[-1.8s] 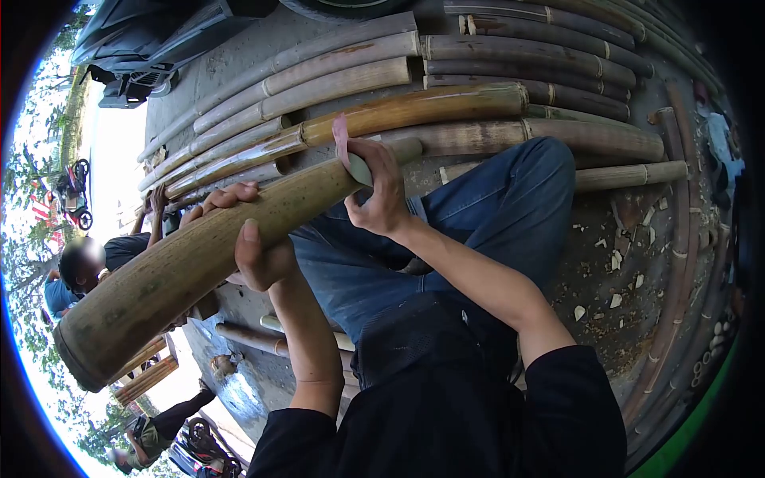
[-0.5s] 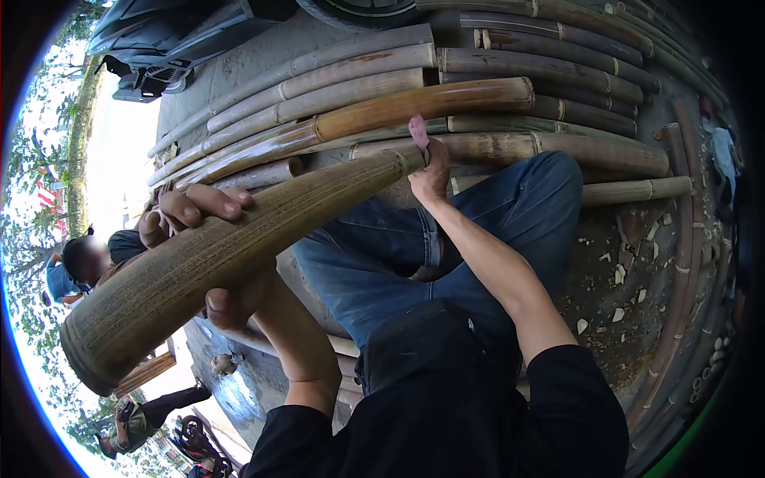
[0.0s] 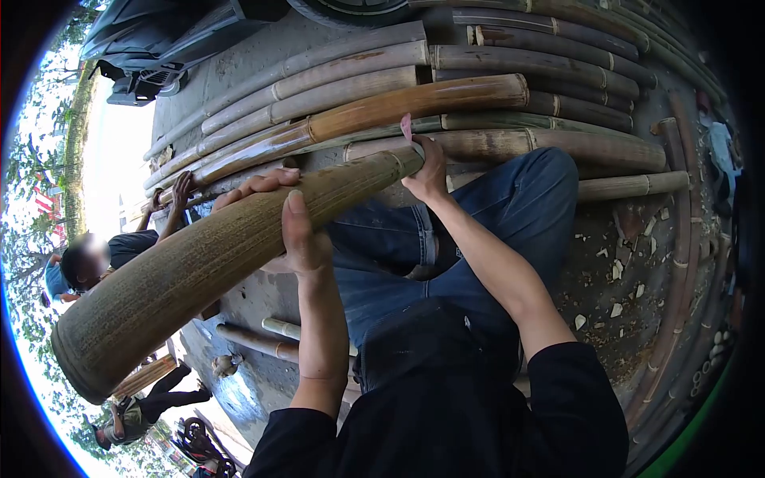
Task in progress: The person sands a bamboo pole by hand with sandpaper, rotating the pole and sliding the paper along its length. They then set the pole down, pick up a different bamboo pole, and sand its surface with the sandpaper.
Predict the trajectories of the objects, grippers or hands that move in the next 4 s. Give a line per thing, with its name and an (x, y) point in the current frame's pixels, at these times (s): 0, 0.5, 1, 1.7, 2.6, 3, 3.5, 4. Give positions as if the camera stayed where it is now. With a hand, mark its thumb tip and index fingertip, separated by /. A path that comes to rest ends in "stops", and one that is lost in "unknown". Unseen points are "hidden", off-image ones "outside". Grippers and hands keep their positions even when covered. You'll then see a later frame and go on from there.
green-brown bamboo pole: (233, 239) (234, 223) (230, 224) (228, 217) (225, 209) (228, 207) (224, 210) (221, 212)
pink and grey sandpaper: (410, 134) (409, 136) (391, 145) (418, 143) (401, 135) (410, 132) (386, 139) (372, 142)
left hand: (291, 197)/(226, 186) (269, 196)/(219, 176) (267, 194)/(215, 177) (242, 197)/(202, 177) (241, 169)/(219, 168) (242, 169)/(223, 168) (234, 174)/(215, 168) (230, 178)/(219, 172)
right hand: (403, 163)/(411, 138) (408, 166)/(409, 144) (388, 171)/(390, 147) (406, 170)/(410, 127) (378, 167)/(395, 132) (391, 162)/(405, 132) (379, 166)/(384, 136) (367, 173)/(369, 139)

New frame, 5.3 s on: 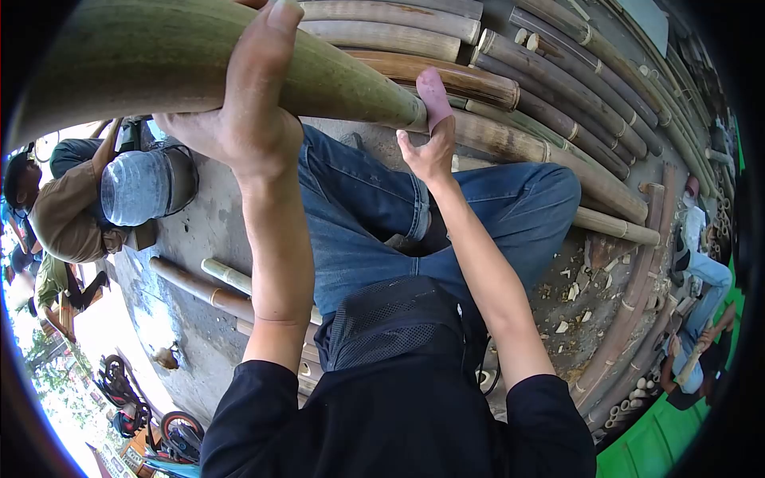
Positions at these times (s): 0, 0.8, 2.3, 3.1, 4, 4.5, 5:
green-brown bamboo pole: (215, 57) (284, 85) (304, 97) (312, 48) (328, 56) (274, 92) (263, 108)
pink and grey sandpaper: (434, 98) (437, 100) (445, 116) (441, 95) (432, 95) (430, 108) (427, 105)
left hand: (247, 29)/outside (244, 49)/(196, 3) (289, 24)/(190, 4) outside outside (198, 86)/(147, 24) (183, 125)/(139, 48)
right hand: (402, 128)/(430, 96) (409, 144)/(437, 93) (417, 122)/(441, 94) (410, 121)/(438, 76) (394, 123)/(428, 79) (395, 139)/(432, 99) (404, 137)/(436, 109)

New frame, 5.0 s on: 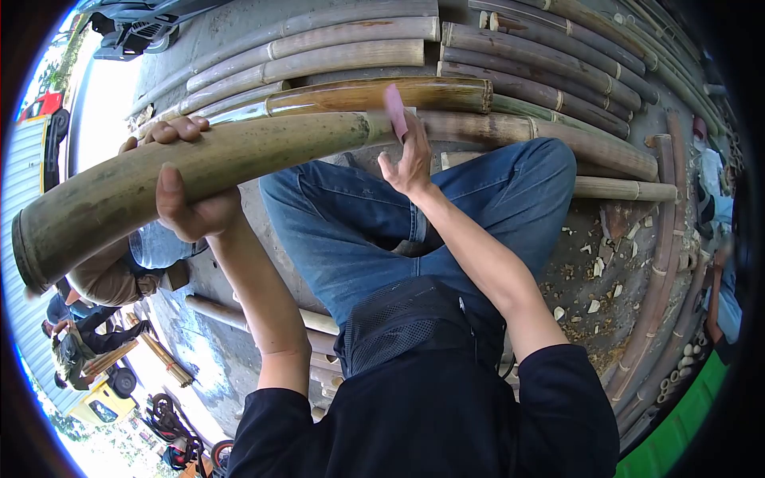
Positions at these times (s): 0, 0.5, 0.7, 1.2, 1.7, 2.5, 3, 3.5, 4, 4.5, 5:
green-brown bamboo pole: (221, 158) (229, 160) (227, 164) (230, 161) (226, 165) (219, 187) (228, 180) (238, 146) (238, 145) (225, 147) (230, 146)
pink and grey sandpaper: (396, 112) (423, 116) (408, 120) (430, 111) (430, 107) (412, 121) (417, 112) (391, 107) (383, 108) (382, 110) (390, 108)
left hand: (166, 183)/(127, 135) (162, 194)/(130, 149) (162, 193)/(132, 152) (159, 195)/(133, 153) (160, 200)/(133, 157) (197, 243)/(146, 159) (159, 191)/(122, 169) (153, 174)/(117, 124) (152, 172)/(117, 114) (154, 177)/(117, 116) (154, 184)/(115, 114)
right hand: (381, 147)/(404, 113) (408, 141)/(418, 115) (408, 138)/(406, 117) (425, 131)/(422, 117) (426, 127)/(424, 124) (387, 147)/(398, 108) (387, 137)/(405, 102) (363, 149)/(373, 109) (356, 147)/(365, 103) (369, 167)/(367, 91) (366, 160)/(379, 88)

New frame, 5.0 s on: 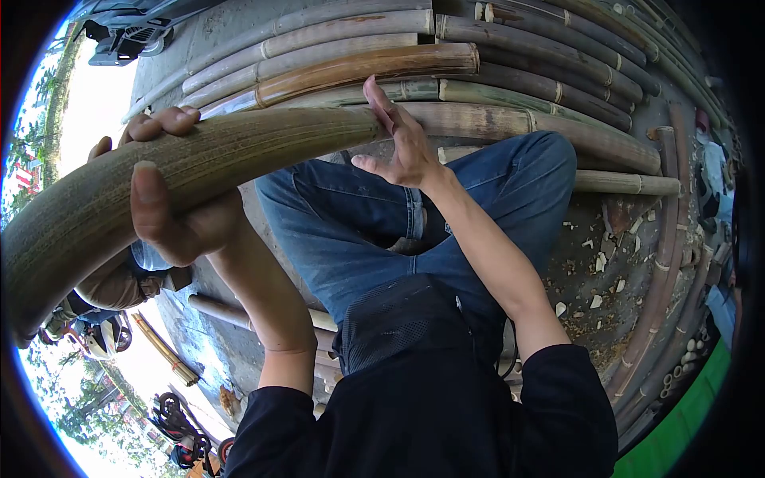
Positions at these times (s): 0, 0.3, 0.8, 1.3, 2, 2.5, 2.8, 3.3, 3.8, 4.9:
green-brown bamboo pole: (209, 158) (210, 156) (210, 153) (209, 172) (197, 193) (198, 184) (214, 190) (209, 152) (201, 145) (194, 138)
pink and grey sandpaper: (380, 105) (394, 113) (394, 121) (381, 128) (383, 132) (383, 134) (388, 124) (386, 122) (377, 123) (340, 123)
left hand: (137, 202)/(98, 134) (132, 199)/(99, 133) (125, 205)/(96, 139) (161, 249)/(105, 159) (173, 282)/(150, 176) (163, 260)/(145, 136) (178, 200)/(134, 153) (233, 186)/(187, 88) (201, 186)/(172, 94) (185, 177)/(131, 182)
right hand: (357, 160)/(368, 85) (371, 147)/(384, 92) (370, 153)/(382, 106) (359, 141)/(373, 111) (365, 144)/(372, 119) (363, 149)/(370, 121) (374, 131)/(384, 108) (368, 137)/(377, 107) (357, 142)/(371, 105) (329, 143)/(333, 106)

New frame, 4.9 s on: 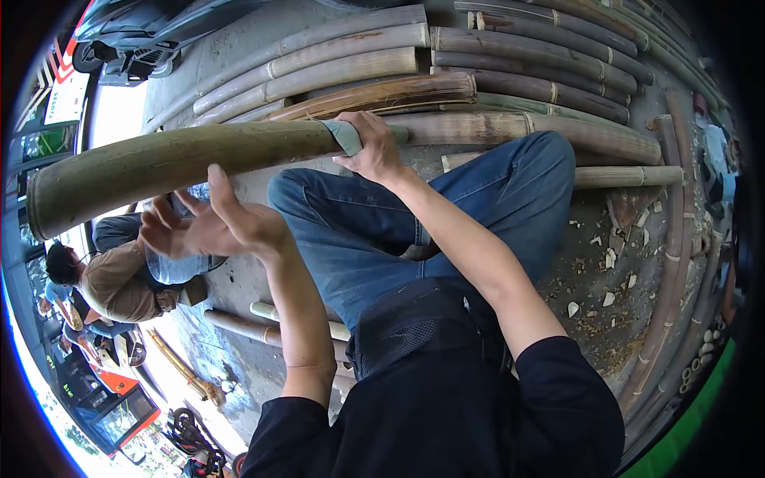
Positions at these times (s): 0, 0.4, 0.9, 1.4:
green-brown bamboo pole: (209, 153) (205, 128) (213, 95) (216, 95)
pink and grey sandpaper: (344, 136) (340, 131) (351, 121) (352, 122)
left hand: (205, 180)/(156, 186) outside/(303, 449) outside outside

